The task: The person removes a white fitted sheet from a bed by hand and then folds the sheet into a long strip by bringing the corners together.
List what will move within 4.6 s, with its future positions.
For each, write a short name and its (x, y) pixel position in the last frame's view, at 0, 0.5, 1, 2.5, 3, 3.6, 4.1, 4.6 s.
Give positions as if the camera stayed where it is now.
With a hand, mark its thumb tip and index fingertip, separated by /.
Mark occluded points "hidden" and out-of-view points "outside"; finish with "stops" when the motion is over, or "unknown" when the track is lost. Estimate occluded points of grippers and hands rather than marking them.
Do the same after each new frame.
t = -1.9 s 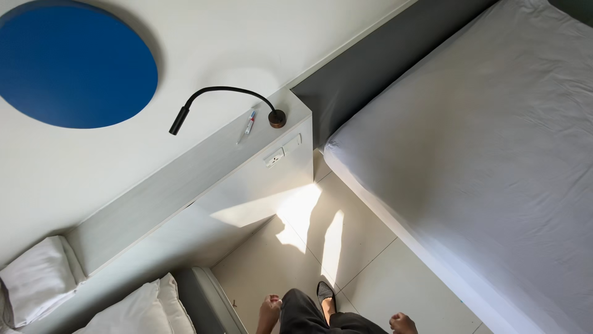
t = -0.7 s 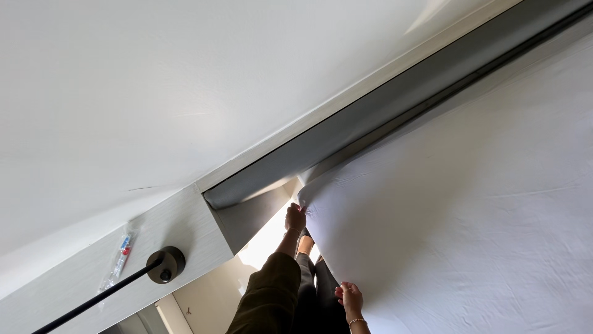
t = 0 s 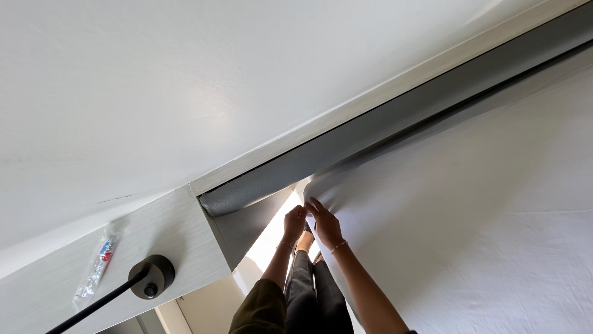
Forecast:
white fitted sheet: (468, 213) (460, 217) (508, 228) outside outside outside outside outside
left hand: (304, 207)/(303, 216) (307, 218)/(306, 225) (339, 254)/(336, 267) (384, 275)/(389, 273) (404, 267)/(403, 267) (374, 276)/(361, 274) (377, 328)/(388, 308) outside
right hand: (319, 217)/(309, 201) (318, 225)/(313, 221) (352, 260)/(341, 255) (392, 307)/(390, 321) (392, 319)/outside (383, 316)/(387, 304) (397, 330)/(394, 323) outside

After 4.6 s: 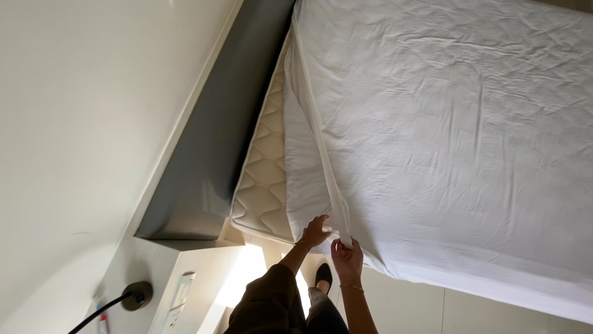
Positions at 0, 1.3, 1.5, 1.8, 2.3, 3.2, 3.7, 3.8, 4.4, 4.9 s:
white fitted sheet: (449, 148) (449, 153) (461, 161) (461, 153) (466, 168) (483, 162) (513, 178) (524, 187) (524, 204) (530, 187)
left hand: (329, 228)/(334, 214) (320, 216)/(320, 219) (317, 214)/(318, 221) (353, 241)/(350, 244) (379, 270)/(378, 275) (402, 277)/(394, 282) (441, 307)/(434, 305) (443, 312)/(434, 312) outside/(443, 331) outside
right hand: (351, 236)/(350, 234) (364, 261)/(353, 263) (362, 273)/(352, 276) (374, 272)/(366, 270) (387, 291)/(379, 296) (432, 300)/(420, 297) (455, 318)/(445, 316) (468, 320)/(456, 318) outside outside

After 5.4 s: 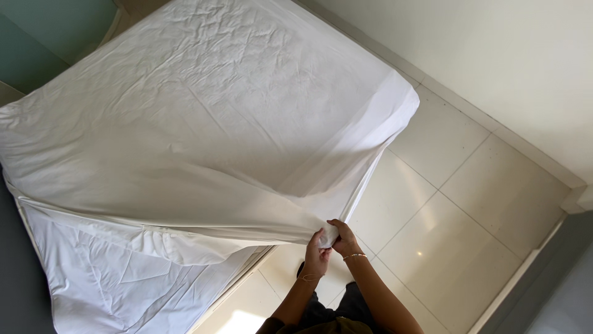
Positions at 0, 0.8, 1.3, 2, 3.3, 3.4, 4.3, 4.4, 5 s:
white fitted sheet: (222, 130) (246, 124) (239, 114) (241, 112) (274, 91) (270, 97) (272, 73) (270, 79) (281, 74)
left hand: (322, 227)/(324, 229) (347, 215)/(346, 220) (353, 202)/(353, 204) (367, 182)/(367, 182) (397, 158)/(402, 158) (398, 157)/(402, 158) (415, 132)/(416, 135) (414, 132)/(414, 135) (418, 125)/(418, 129)
right hand: (330, 217)/(335, 218) (365, 190)/(372, 191) (379, 189)/(373, 184) (393, 174)/(385, 178) (410, 143)/(402, 148) (410, 148)/(405, 155) (421, 137)/(416, 141) (412, 137)/(408, 142) (448, 119)/(447, 126)

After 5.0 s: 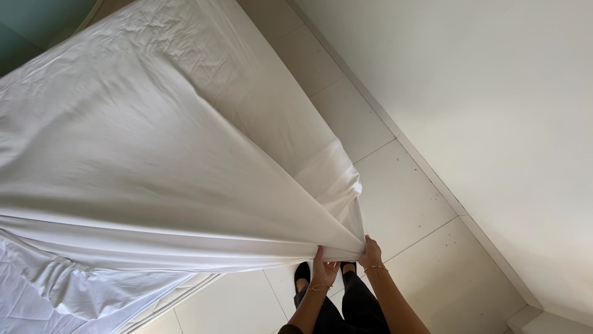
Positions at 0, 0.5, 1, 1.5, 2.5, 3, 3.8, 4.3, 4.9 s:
white fitted sheet: (167, 158) (172, 149) (177, 155) (195, 160) (162, 160) (146, 153) (160, 137) (187, 117) (180, 119)
left hand: (321, 243)/(325, 241) (342, 230)/(349, 227) (333, 238)/(337, 235) (314, 230)/(322, 224) (328, 217)/(303, 211) (337, 191)/(335, 200) (325, 143)/(329, 152) (343, 134)/(346, 146) (346, 127)/(339, 126)
right hand: (366, 235)/(367, 239) (368, 224)/(362, 227) (371, 220)/(366, 219) (346, 213)/(339, 220) (342, 210)/(338, 213) (332, 173)/(333, 172) (334, 160)/(335, 165) (318, 126)/(321, 131) (332, 115)/(328, 118)

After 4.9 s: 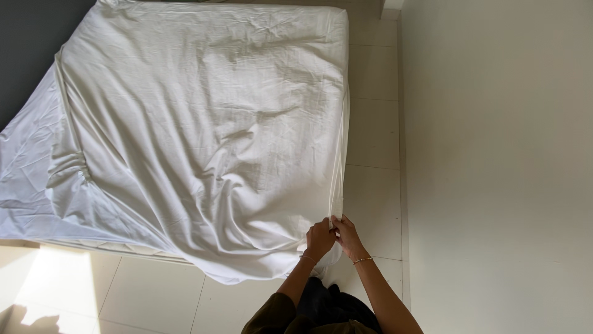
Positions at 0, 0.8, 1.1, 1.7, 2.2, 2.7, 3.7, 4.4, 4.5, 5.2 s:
white fitted sheet: (208, 135) (230, 120) (252, 122) (261, 141) (252, 129) (266, 116) (259, 113) (254, 92) (258, 82) (264, 75)
left hand: (336, 236)/(331, 230) (354, 211)/(327, 184) (351, 203)/(352, 197) (372, 204)/(353, 188) (349, 181)/(352, 179) (359, 150)/(340, 128) (350, 137)/(352, 132) (362, 109)/(348, 95) (369, 101)/(350, 84) (367, 77)/(356, 68)
right hand: (335, 214)/(332, 213) (342, 187)/(337, 177) (356, 191)/(351, 183) (360, 167)/(359, 166) (350, 158)/(348, 159) (348, 124)/(344, 134) (353, 111)/(348, 120) (357, 86)/(352, 96) (357, 85)/(350, 93) (361, 61)/(354, 68)

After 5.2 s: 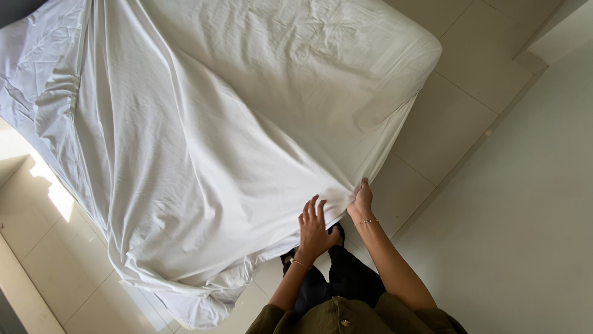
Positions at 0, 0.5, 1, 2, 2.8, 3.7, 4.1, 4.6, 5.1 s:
white fitted sheet: (232, 135) (233, 126) (224, 111) (244, 90) (251, 79) (284, 45) (306, 11) (292, 49) (289, 49)
left hand: (327, 230)/(326, 205) (332, 209)/(337, 211) (328, 198)/(331, 184) (395, 160)/(397, 141) (405, 152)/(411, 154) (434, 118)/(438, 114) (444, 86)/(447, 86) (432, 122)/(441, 113) (439, 69)/(434, 76)
right hand: (365, 177)/(355, 177) (362, 159)/(362, 168) (388, 159)/(380, 160) (416, 129)/(408, 134) (416, 127)/(414, 134) (448, 102)/(447, 113) (455, 69)/(443, 78) (432, 89)/(429, 85) (443, 99)/(432, 100)

